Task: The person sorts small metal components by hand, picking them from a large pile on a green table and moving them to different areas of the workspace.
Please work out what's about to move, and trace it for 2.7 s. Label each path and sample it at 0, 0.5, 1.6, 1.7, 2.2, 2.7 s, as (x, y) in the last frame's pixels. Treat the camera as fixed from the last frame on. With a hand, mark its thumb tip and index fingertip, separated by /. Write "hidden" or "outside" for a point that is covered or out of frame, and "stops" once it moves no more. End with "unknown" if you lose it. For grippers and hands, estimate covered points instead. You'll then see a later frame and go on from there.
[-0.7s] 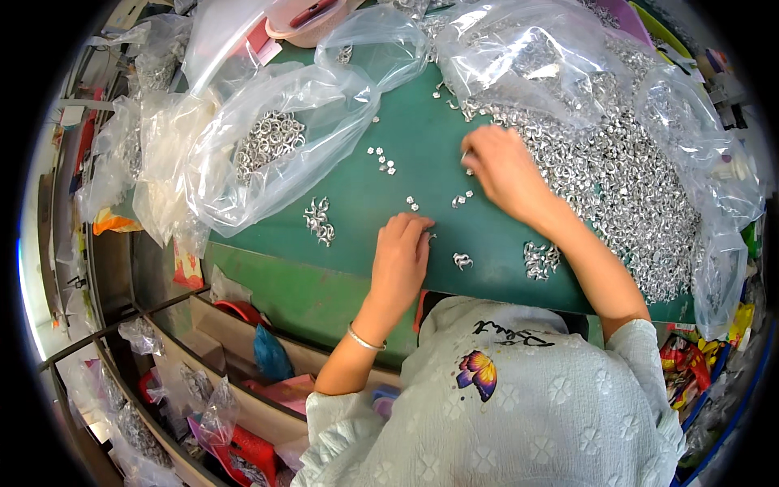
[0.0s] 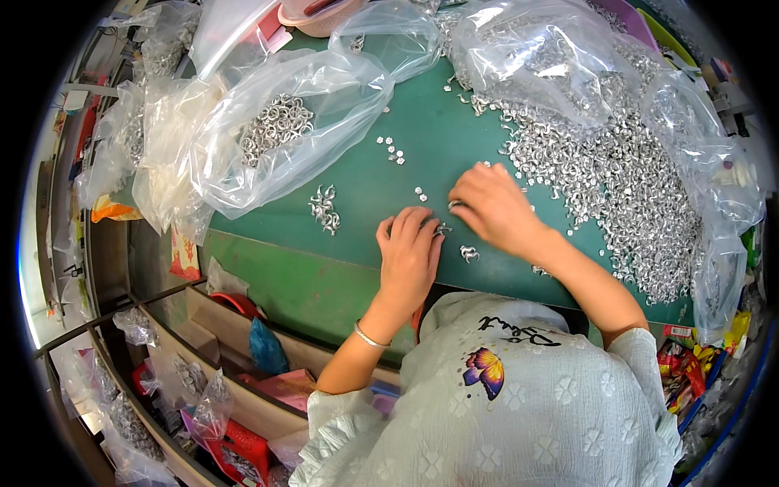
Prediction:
cluster of small silver discs: (392, 150) (392, 150) (394, 157) (396, 159) (393, 160) (401, 163)
bunch of curved silver metal pieces: (442, 228) hidden (422, 236) stops
pair of small silver discs: (420, 194) (420, 194) (403, 172) hidden hidden hidden
left hand: (437, 239)/(437, 219) (448, 239)/(453, 224) (414, 189)/(371, 127) (420, 190)/(381, 126) (410, 169)/(389, 138) (395, 150)/(395, 126)
right hand: (458, 211)/(457, 201) (484, 184)/(475, 159) (409, 168)/(401, 151) (415, 155)/(405, 141) (404, 144)/(408, 137) (441, 104)/(436, 80)

